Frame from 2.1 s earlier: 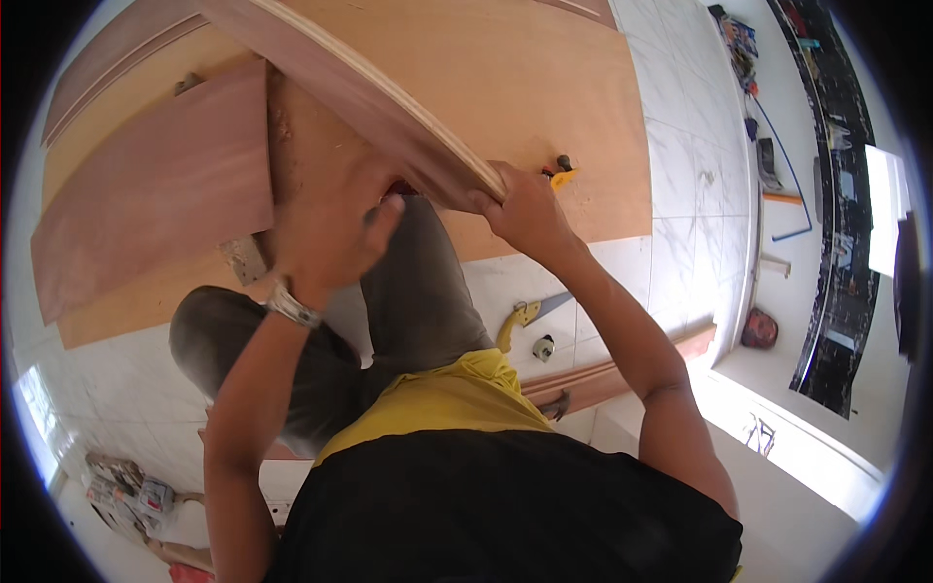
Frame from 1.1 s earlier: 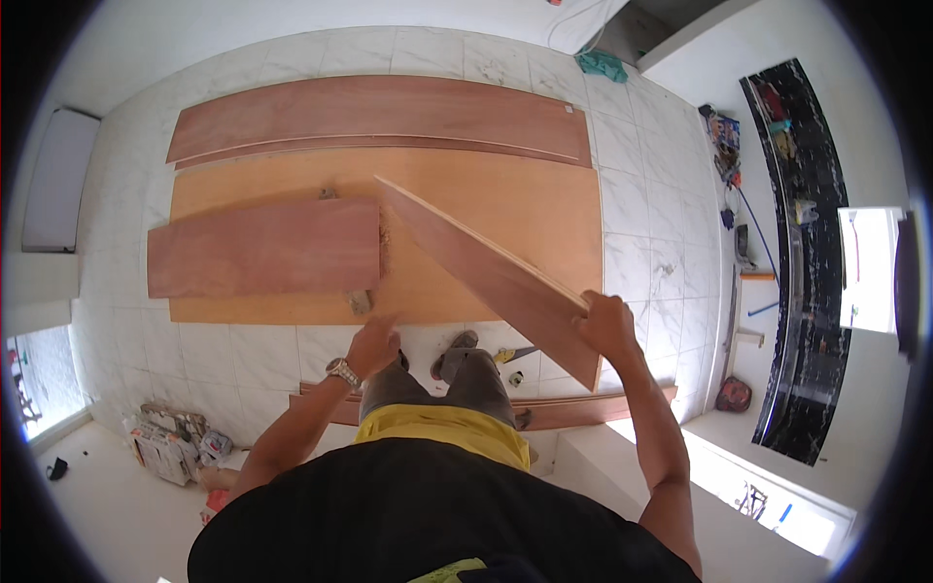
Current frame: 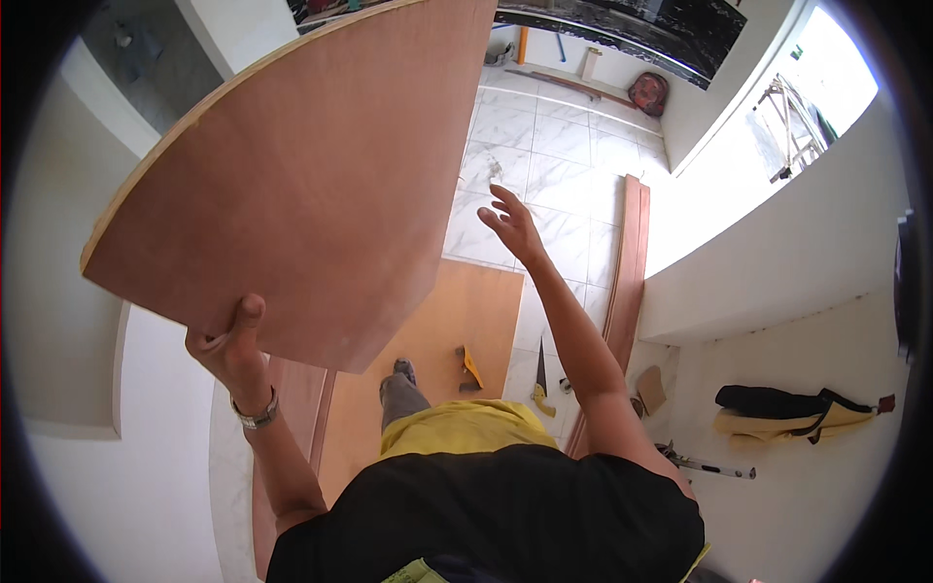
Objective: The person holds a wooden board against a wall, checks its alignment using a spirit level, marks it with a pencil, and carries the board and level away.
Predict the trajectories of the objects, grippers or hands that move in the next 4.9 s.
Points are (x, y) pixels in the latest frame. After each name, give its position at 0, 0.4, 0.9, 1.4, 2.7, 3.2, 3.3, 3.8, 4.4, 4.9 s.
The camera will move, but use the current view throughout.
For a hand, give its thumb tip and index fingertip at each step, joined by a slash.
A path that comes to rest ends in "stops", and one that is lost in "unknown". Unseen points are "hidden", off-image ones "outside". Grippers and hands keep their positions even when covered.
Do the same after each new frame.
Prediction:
reddish-brown plywood board: (313, 189) (346, 60) (523, 10) outside (762, 40) (773, 31) (766, 24) (761, 17) outside outside
left hand: (255, 293)/(237, 283) (238, 136)/(227, 127) outside (545, 23)/(548, 24) (691, 59)/(692, 74) (717, 49)/(716, 63) (717, 44)/(717, 54) (708, 31)/(712, 33) (711, 8)/(718, 14) outside/(725, 6)
right hand: (483, 214)/(494, 192) (509, 107)/(494, 109) (572, 95)/(569, 103) (646, 12)/(655, 31) (734, 31)/(743, 48) (744, 20)/(758, 36) (739, 12)/(752, 23) (736, 16)/(748, 26) outside outside

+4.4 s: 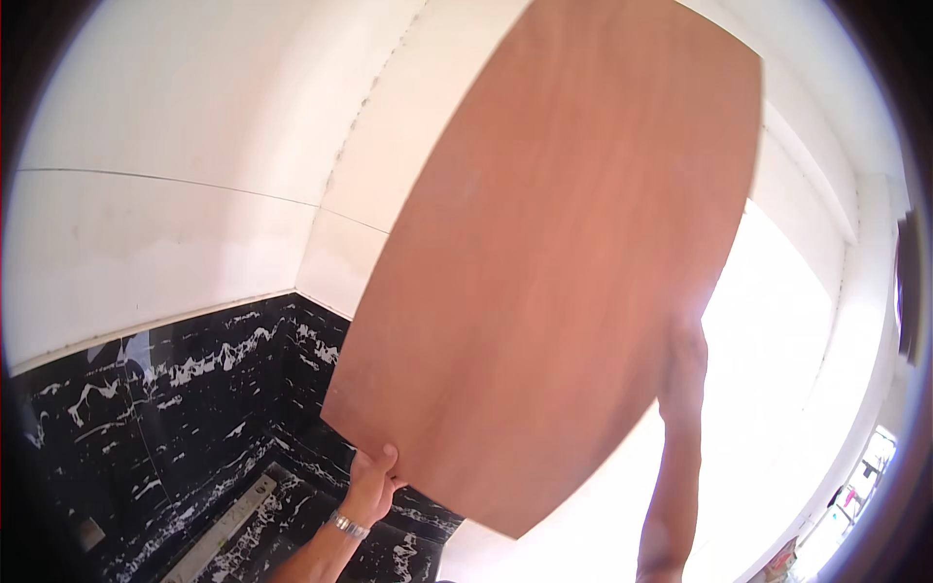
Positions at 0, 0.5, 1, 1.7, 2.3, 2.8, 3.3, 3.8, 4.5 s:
reddish-brown plywood board: (561, 240) (450, 193) (443, 175) (422, 205) (413, 242) (444, 187) (444, 173) (452, 148) (442, 197)
left hand: (397, 450)/(397, 431) (359, 361)/(365, 352) (357, 322)/(360, 320) (343, 306)/(341, 320) (342, 306)/(336, 320) (424, 210)/(415, 198) unknown
right hand: (675, 329)/(663, 321) (540, 251)/(546, 252) (522, 213)/(533, 215) (496, 201)/(512, 228) (503, 200)/(524, 224) (505, 211)/(514, 229) (514, 219)/(510, 220) (500, 213)/(513, 229) (514, 209)/(527, 229)

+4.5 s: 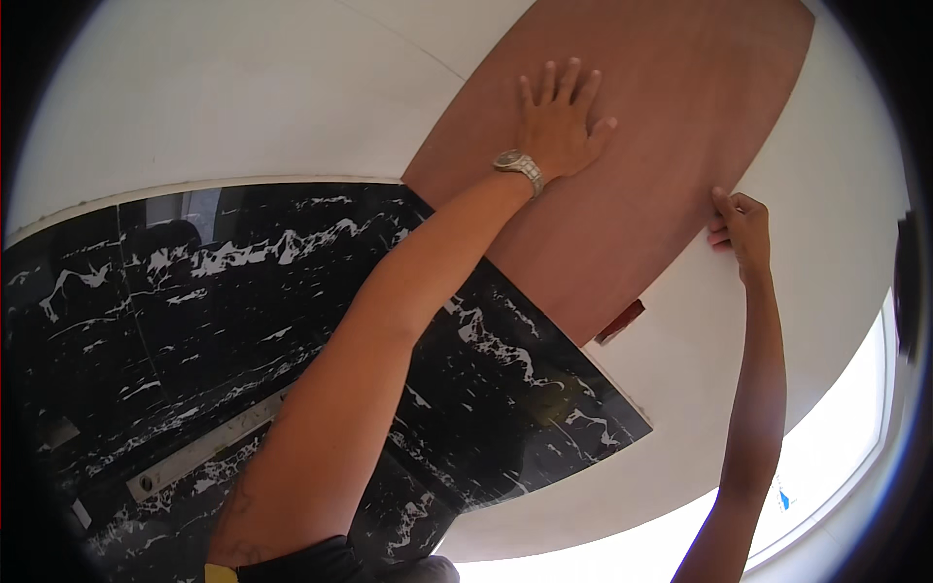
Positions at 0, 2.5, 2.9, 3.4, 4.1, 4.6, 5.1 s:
reddish-brown plywood board: (627, 131) hidden (601, 162) (598, 142) (611, 144) (635, 164) (647, 158)
left hand: (603, 119)/(587, 68) (433, 358)/(422, 318) (494, 253)/(463, 223) (477, 264)/(454, 229) (503, 289)/(474, 241) (513, 298)/(494, 255) (501, 300)/(485, 255)

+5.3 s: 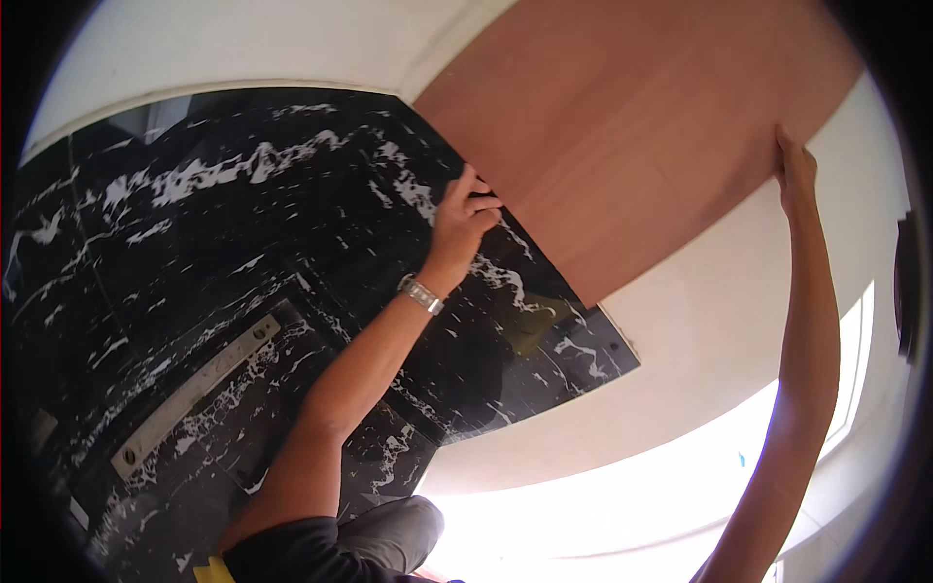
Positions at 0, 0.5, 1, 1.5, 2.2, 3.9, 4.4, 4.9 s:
reddish-brown plywood board: (649, 109) (625, 92) (570, 139) (561, 128) (565, 135) (617, 95) hidden hidden
silver spirit level: (194, 391) (194, 391) (194, 391) (194, 391) (194, 391) (194, 391) (194, 391) (214, 387)
left hand: (497, 213)/(477, 168) (472, 191)/(465, 154) (460, 176)/(448, 152) (455, 165)/(426, 139) (467, 164)/(424, 96) (588, 55)/(570, 3) (432, 227)/(443, 182) (201, 408)/(199, 377)
right hand: (778, 122)/(774, 137) (756, 85)/(754, 102) (755, 83)/(752, 108) (749, 74)/(761, 103) (723, 113)/(725, 147) (703, 165)/(710, 147) unknown

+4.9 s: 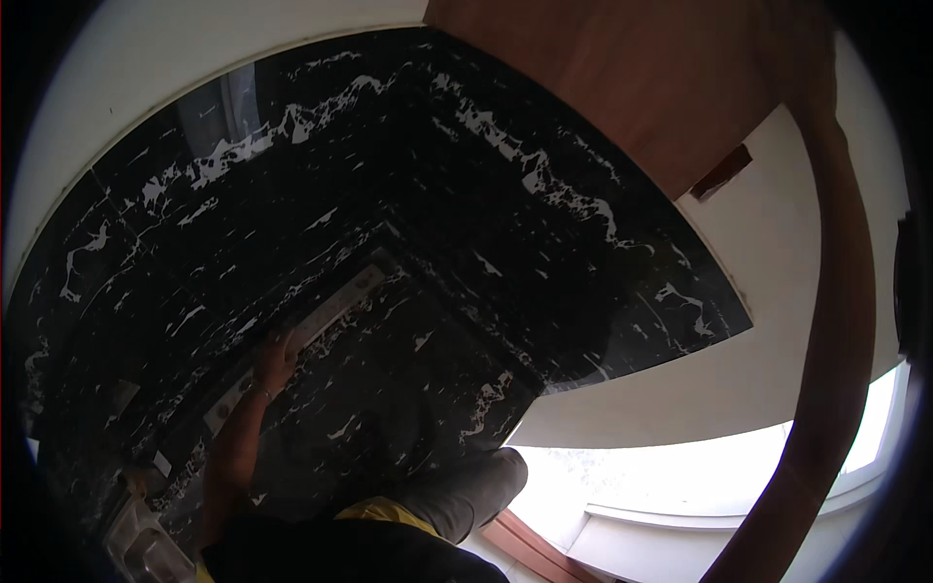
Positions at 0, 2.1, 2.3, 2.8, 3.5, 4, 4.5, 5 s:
silver spirit level: (296, 338) outside outside outside outside outside outside outside
left hand: (286, 359)/(284, 330) outside outside outside outside outside outside outside

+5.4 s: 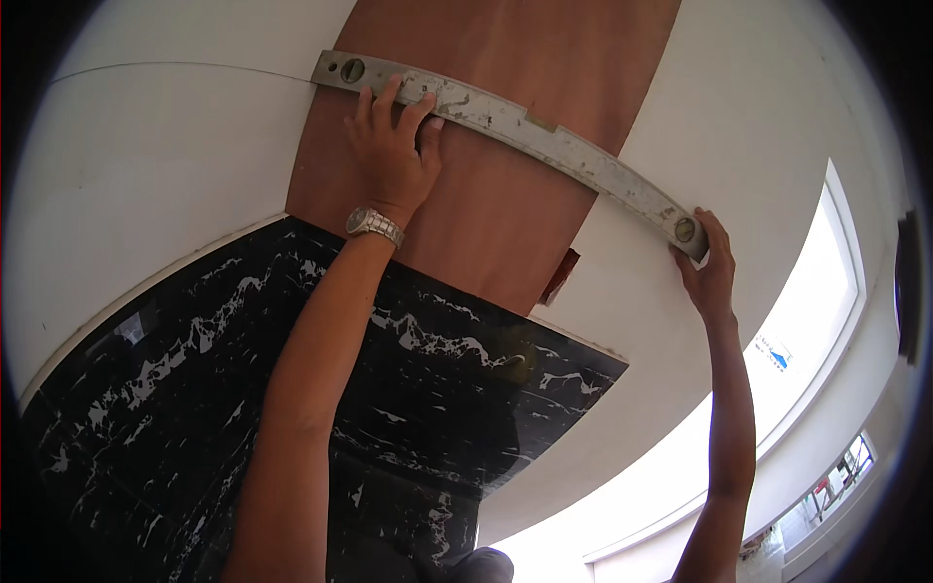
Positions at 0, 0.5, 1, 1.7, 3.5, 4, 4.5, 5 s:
reddish-brown plywood board: (484, 120) (495, 113) (498, 109) (477, 119) (494, 58) (479, 88) (507, 122) (498, 125)
silver spirit level: (528, 133) (533, 130) (537, 130) (528, 132) (492, 129) (508, 134) (535, 130) (506, 112)
pencil: hidden hidden hidden hidden hidden (736, 450) (626, 208) (571, 174)
left hand: (440, 123)/(433, 97) (447, 122)/(441, 99) (447, 119)/(438, 96) (436, 121)/(431, 96) (394, 123)/(404, 97) (403, 129)/(415, 100) (410, 122)/(429, 91) (424, 125)/(428, 98)
right hand: (679, 251)/(698, 215) (686, 251)/(703, 214) (687, 250)/(704, 213) (682, 252)/(702, 215) outside/(787, 569) (698, 492)/(710, 465) (610, 211)/(601, 192) (562, 181)/(548, 164)

